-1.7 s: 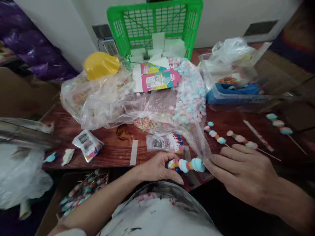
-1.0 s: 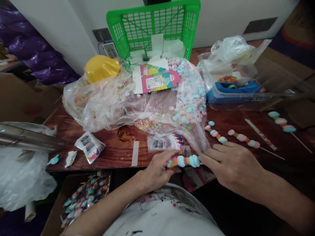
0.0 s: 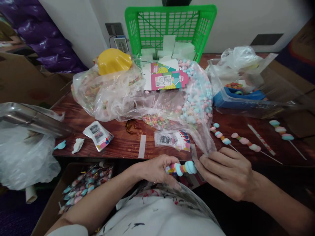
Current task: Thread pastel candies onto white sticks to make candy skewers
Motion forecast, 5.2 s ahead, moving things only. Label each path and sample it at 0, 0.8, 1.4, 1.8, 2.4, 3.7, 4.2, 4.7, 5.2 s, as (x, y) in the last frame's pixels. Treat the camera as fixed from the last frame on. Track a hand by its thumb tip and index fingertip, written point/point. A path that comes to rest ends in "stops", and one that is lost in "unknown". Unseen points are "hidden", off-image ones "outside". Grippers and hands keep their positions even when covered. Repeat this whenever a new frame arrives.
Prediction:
blue and pink candy skewer: (180, 169) (182, 152) (177, 154) (180, 160) (184, 161) (182, 169) (185, 170) (182, 165) (188, 139)
clear printed candy wrapper: (170, 169) (168, 152) (166, 156) (168, 165) (171, 159) (174, 168) (175, 169) (177, 166) (174, 117)
left hand: (183, 194)/(177, 176) (173, 166)/(172, 160) (174, 163)/(171, 160) (171, 192)/(167, 174) (187, 173)/(177, 165) (192, 195)/(182, 177) (190, 188)/(182, 175) (182, 175)/(191, 155) (183, 155)/(183, 147)
right hand: (206, 172)/(197, 169) (209, 157)/(200, 153) (201, 154)/(193, 153) (212, 160)/(199, 157) (213, 169)/(202, 165) (203, 169)/(197, 173) (211, 170)/(202, 175) (206, 164)/(197, 167) (197, 154)/(192, 152)

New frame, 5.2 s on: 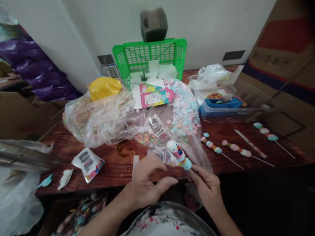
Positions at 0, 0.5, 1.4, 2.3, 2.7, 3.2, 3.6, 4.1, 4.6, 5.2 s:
blue and pink candy skewer: (180, 155) (163, 157) (161, 151) (158, 154) (163, 150) (166, 153) (158, 149) (157, 151) stops
clear printed candy wrapper: (163, 134) (145, 135) (148, 134) (142, 141) (153, 138) (159, 142) (151, 140) (149, 137) (153, 146) (153, 149)
left hand: (173, 176)/(172, 167) (156, 142)/(157, 146) (142, 133)/(157, 142) (141, 150)/(144, 149) (153, 128)/(155, 139) (162, 141)/(163, 149) (155, 133)/(156, 142) (155, 139)/(156, 147) (153, 137)/(158, 139) (142, 135)/(150, 143)
right hand: (190, 170)/(185, 168) (174, 171)/(171, 172) (171, 163)/(172, 170) (169, 165)/(168, 168) (179, 162)/(172, 161) (171, 161)/(173, 170) (172, 161)/(169, 165) (167, 165)/(166, 176) (177, 159)/(172, 163) (178, 162)/(171, 161)

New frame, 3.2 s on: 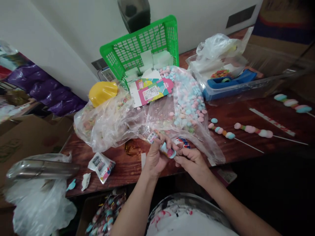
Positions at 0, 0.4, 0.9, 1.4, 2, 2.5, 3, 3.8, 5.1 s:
blue and pink candy skewer: (166, 149) (158, 146) (157, 148) (157, 146) (157, 148) (159, 144) (159, 147) (163, 148) (179, 176)
clear printed candy wrapper: (156, 140) (149, 139) (145, 136) (153, 144) (154, 147) (157, 143) (158, 146) (160, 147) (179, 176)
left hand: (157, 138)/(163, 145) (151, 131)/(155, 139) (151, 137)/(156, 145) (151, 135)/(157, 136) (141, 134)/(150, 141) (150, 136)/(159, 138) (151, 133)/(158, 145) (159, 135)/(166, 138) (185, 185)/(177, 199)
right hand: (175, 156)/(177, 165) (176, 156)/(173, 160) (171, 160)/(172, 171) (181, 153)/(176, 158) (183, 156)/(175, 156) (178, 154)/(179, 163) (183, 153)/(177, 158) (180, 157)/(171, 156) (187, 172)/(182, 174)

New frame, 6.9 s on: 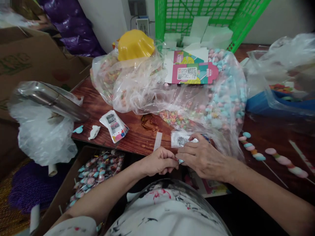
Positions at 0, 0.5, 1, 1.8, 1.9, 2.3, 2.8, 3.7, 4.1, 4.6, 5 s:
blue and pink candy skewer: (183, 160) (179, 156) (157, 135) (140, 125) (142, 125) (163, 123) (171, 125) (229, 164) outside (238, 223) (208, 124)
clear printed candy wrapper: (183, 160) (179, 156) (157, 135) (141, 124) (142, 123) (163, 123) (171, 125) (232, 164) outside (239, 224) (206, 122)
gold twist tie: hidden hidden hidden (161, 119) (161, 120) (152, 137) (158, 135) (198, 154) (218, 187) (216, 175) (215, 166)
left hand: (179, 165)/(177, 170) (172, 165)/(172, 168) (145, 148)/(144, 160) (137, 140)/(140, 144) (139, 139)/(142, 144) (157, 138)/(156, 147) (163, 140)/(161, 150) (201, 166)/(194, 172) (227, 213)/(211, 206) (215, 195)/(205, 186) (235, 173)/(235, 169)
right hand: (186, 160)/(179, 162) (181, 157)/(183, 163) (168, 123)/(165, 126) (164, 120)/(163, 122) (165, 121)/(163, 121) (164, 141)/(150, 137) (171, 140)/(160, 137) unknown

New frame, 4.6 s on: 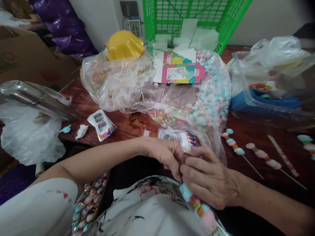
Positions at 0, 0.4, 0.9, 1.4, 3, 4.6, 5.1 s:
blue and pink candy skewer: (201, 209) (182, 120) (179, 143) (165, 146) hidden hidden hidden
clear printed candy wrapper: (202, 210) (180, 119) (179, 143) (165, 146) hidden hidden hidden
gold twist tie: (187, 167) (186, 159) (186, 150) (173, 149) hidden hidden hidden
blue and pink candy skewer: (311, 146) (311, 146) (311, 146) (311, 146) (311, 146) (236, 165) (215, 157)
left hand: (184, 186)/(177, 179) (201, 164)/(202, 161) (184, 151)/(193, 129) (159, 148)/(171, 143) (178, 152)/(183, 149) (178, 142)/(177, 145) (173, 140)/(174, 144)
right hand: (189, 179)/(186, 181) (201, 139)/(197, 144) (189, 142)/(189, 149) (170, 151)/(174, 150) (278, 172)/(269, 168) (267, 184)/(259, 182) (245, 170)/(233, 171)

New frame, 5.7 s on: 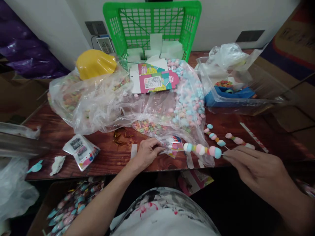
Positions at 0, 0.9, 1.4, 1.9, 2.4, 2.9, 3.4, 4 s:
blue and pink candy skewer: (201, 149) (185, 151) (187, 149) (186, 160) (173, 161) (160, 172) (158, 164) (138, 193)
clear printed candy wrapper: (168, 146) (167, 146) (170, 146) (178, 160) (171, 160) (161, 171) (159, 163) (143, 191)
left hand: (162, 148)/(161, 150) (164, 151)/(163, 154) (169, 154)/(171, 147) (191, 175)/(186, 167) (183, 171)/(179, 161) (171, 157)/(171, 162) (162, 151)/(166, 152) (157, 162)/(157, 172)
right hand: (229, 156)/(222, 158) (214, 155)/(205, 155) (216, 153)/(205, 153) (209, 154)/(198, 158) (180, 154)/(181, 159) (178, 155)/(175, 164) (165, 154)/(163, 159) (166, 157)/(151, 155)

